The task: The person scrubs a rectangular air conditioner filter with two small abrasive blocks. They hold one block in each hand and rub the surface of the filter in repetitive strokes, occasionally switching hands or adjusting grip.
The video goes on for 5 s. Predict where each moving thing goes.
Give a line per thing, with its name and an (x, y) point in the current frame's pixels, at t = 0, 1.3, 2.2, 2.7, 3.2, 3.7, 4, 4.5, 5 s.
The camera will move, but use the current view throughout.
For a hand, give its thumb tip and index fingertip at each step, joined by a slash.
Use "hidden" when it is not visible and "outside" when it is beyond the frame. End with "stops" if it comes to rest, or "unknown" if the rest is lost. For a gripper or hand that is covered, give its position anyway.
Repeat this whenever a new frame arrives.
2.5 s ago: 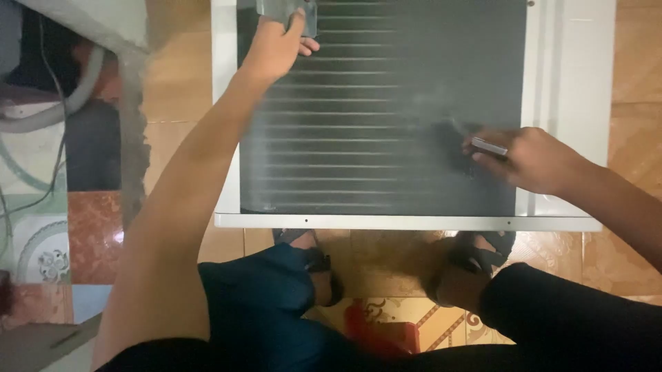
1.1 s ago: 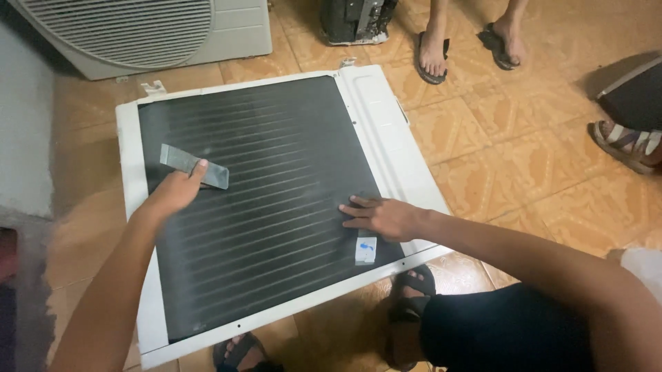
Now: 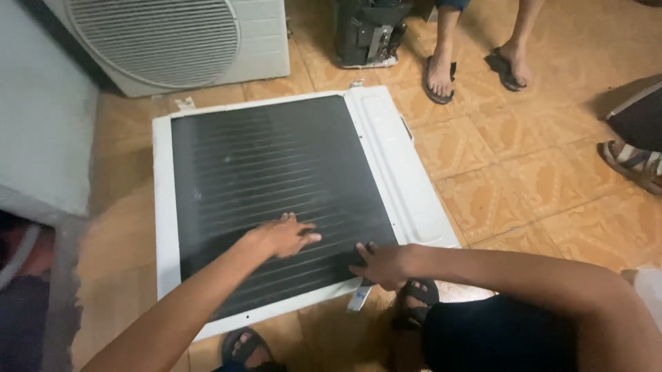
gray-green metal strip: (300, 225) (310, 217) (319, 208) (314, 233) (321, 252) stops
gray scraper card with blue-marked white label: (363, 288) (367, 277) (359, 210) (376, 218) (391, 215) (385, 226) (383, 227) (380, 230) (350, 225)
left hand: (318, 232)/(312, 228) (306, 239)/(296, 220) (329, 214)/(306, 243) (329, 235)/(333, 258) (336, 261)/(339, 244) (335, 264)/(339, 252) stops
right hand: (386, 278)/(354, 268) (384, 263)/(353, 265) (360, 214)/(358, 222) (366, 209)/(359, 226) (375, 228)/(381, 209) (375, 239)/(372, 237) (372, 241)/(372, 239) (369, 240)/(375, 243) (354, 243)/(363, 247)

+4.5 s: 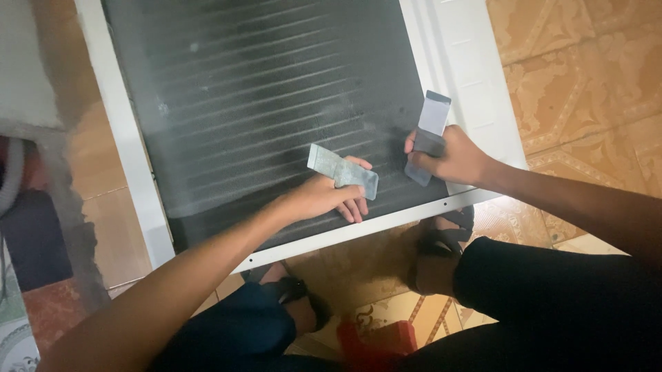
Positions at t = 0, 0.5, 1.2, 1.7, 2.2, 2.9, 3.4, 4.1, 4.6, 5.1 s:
gray scraper card with blue-marked white label: (428, 137) (385, 129) (478, 141) (463, 156) (462, 150) (462, 150) (457, 151) (493, 102) (452, 133) (440, 140)
right hand: (411, 152)/(419, 156) (390, 155)/(402, 158) (460, 164)/(458, 159) (447, 171)/(453, 172) (444, 171)/(449, 174) (445, 167)/(450, 169) (440, 166)/(449, 175) (459, 123)/(466, 115) (432, 165)/(424, 141) (425, 168)/(416, 146)

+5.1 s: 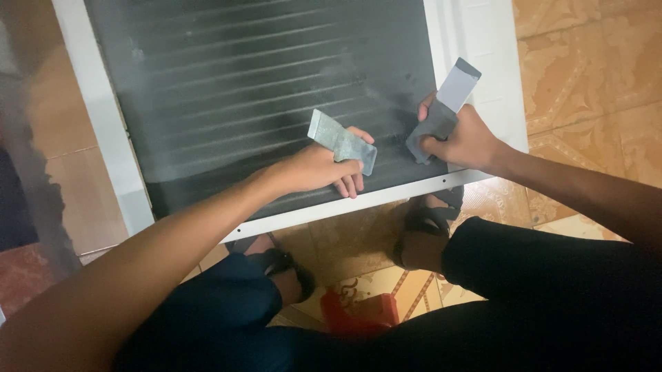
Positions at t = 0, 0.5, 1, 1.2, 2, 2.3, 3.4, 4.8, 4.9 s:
gray-green metal strip: (342, 143) (348, 142) (347, 139) (348, 137) (329, 125) (310, 87) (299, 140) (298, 130) (297, 130)
gray scraper card with blue-marked white label: (444, 111) (449, 111) (443, 111) (452, 95) (432, 114) (433, 117) (404, 57) (385, 35) (395, 32)
left hand: (358, 163)/(370, 142) (360, 163)/(372, 142) (361, 164)/(372, 142) (363, 162)/(373, 143) (350, 138)/(356, 115) (338, 96)/(330, 64) (305, 162)/(284, 160) (304, 151)/(287, 156) (304, 150)/(289, 157)
right hand: (425, 139)/(418, 115) (432, 144)/(428, 120) (424, 145)/(422, 122) (417, 133)/(425, 105) (418, 127)/(417, 104) (413, 135)/(423, 102) (385, 83)/(374, 70) (376, 70)/(368, 59) (377, 72)/(374, 59)

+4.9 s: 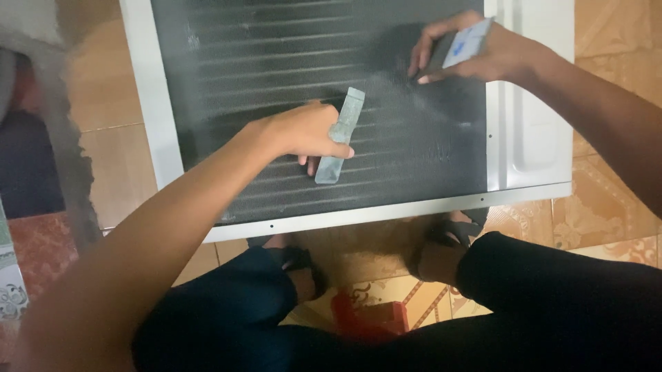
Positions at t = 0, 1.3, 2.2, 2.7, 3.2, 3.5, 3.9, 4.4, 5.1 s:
gray scraper card with blue-marked white label: (454, 50) (463, 81) (467, 92) (458, 100) (471, 85) (467, 96) (447, 114) (444, 151) (432, 170)
left hand: (345, 156)/(328, 161) (345, 155)/(327, 160) (345, 153)/(327, 160) (344, 154)/(329, 158) (346, 152)/(327, 158) (346, 154)/(327, 159) (346, 153)/(327, 158) (347, 153)/(330, 140) (350, 151)/(332, 136)
right hand: (428, 86)/(428, 74) (438, 78)/(435, 81) (441, 89)/(440, 88) (450, 76)/(438, 88) (441, 73)/(445, 74) (444, 85)/(442, 87) (429, 96)/(422, 103) (401, 143)/(411, 145) (396, 165)/(400, 165)

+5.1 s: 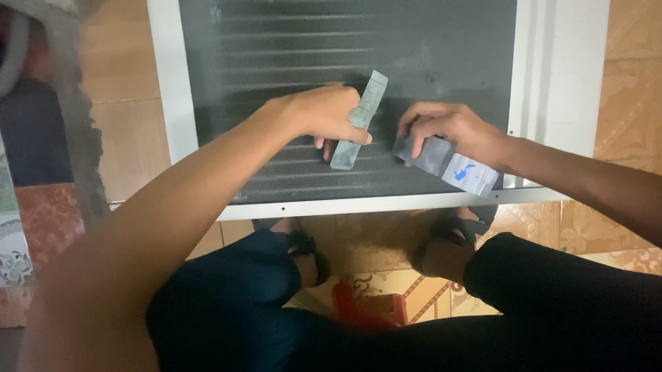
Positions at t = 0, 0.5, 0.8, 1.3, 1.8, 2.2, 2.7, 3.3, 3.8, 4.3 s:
gray scraper card with blue-marked white label: (446, 164) (446, 163) (440, 164) (444, 166) (443, 166) (446, 165) (437, 162) (425, 182) (424, 204) (436, 189)
right hand: (410, 157)/(413, 157) (408, 160)/(417, 158) (407, 160)/(414, 159) (412, 152)/(414, 155) (410, 155)/(414, 157) (412, 149)/(415, 155) (407, 164)/(407, 152) (403, 164)/(397, 170) (406, 192)/(399, 188) (423, 228)/(401, 194)

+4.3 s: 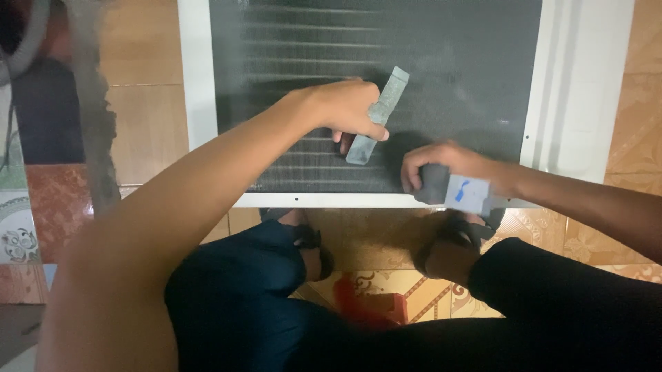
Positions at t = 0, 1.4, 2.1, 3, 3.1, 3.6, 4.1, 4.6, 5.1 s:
gray-green metal strip: (378, 116) (294, 131) (293, 131) (288, 126) (286, 124) (289, 128) (290, 128) (283, 114) (292, 128)
gray scraper card with blue-marked white label: (451, 190) (461, 168) stops
left hand: (380, 138)/(361, 129) (300, 155)/(312, 138) (296, 153)/(315, 134) (297, 141)/(313, 122) (293, 139)/(312, 120) (291, 147)/(312, 129) (294, 146)/(315, 130) (291, 132)/(313, 113) (295, 147)/(316, 129)
right hand: (437, 228)/(414, 193) (458, 210)/(427, 176) (457, 204)/(428, 175) (460, 209)/(431, 176) (441, 197)/(429, 175) (443, 197)/(429, 175) (443, 195)/(428, 173) (434, 189)/(426, 176) (438, 193)/(427, 175)

